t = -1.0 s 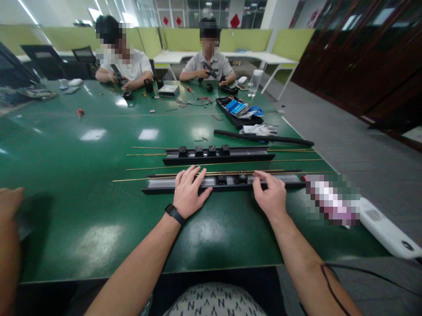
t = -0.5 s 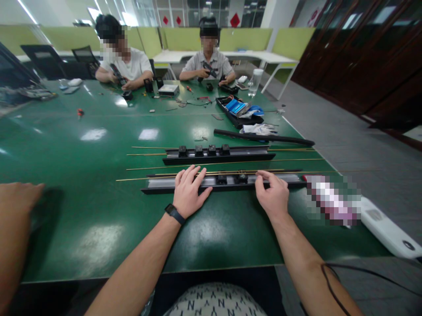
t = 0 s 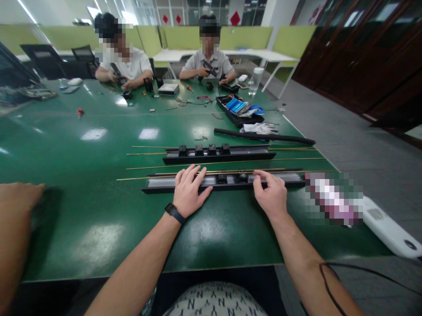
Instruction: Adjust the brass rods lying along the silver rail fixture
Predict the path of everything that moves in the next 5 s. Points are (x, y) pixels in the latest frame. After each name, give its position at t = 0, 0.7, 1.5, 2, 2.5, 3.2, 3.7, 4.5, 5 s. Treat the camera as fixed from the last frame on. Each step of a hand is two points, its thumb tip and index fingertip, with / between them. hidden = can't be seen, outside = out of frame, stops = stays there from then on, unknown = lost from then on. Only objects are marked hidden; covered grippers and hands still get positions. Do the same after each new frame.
thin brass rod: (212, 173) (214, 173) (215, 173) (217, 173) (219, 173) (220, 173) (222, 172) stops

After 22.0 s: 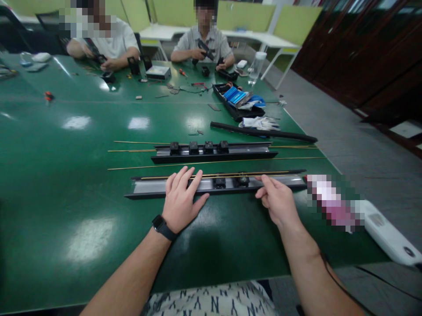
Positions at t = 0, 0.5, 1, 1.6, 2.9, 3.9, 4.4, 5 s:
right hand: (261, 173)/(255, 178) (262, 173)/(260, 176) (267, 173)/(265, 177) (270, 172)/(268, 176) (273, 173)/(270, 175) (268, 173)/(264, 173) stops

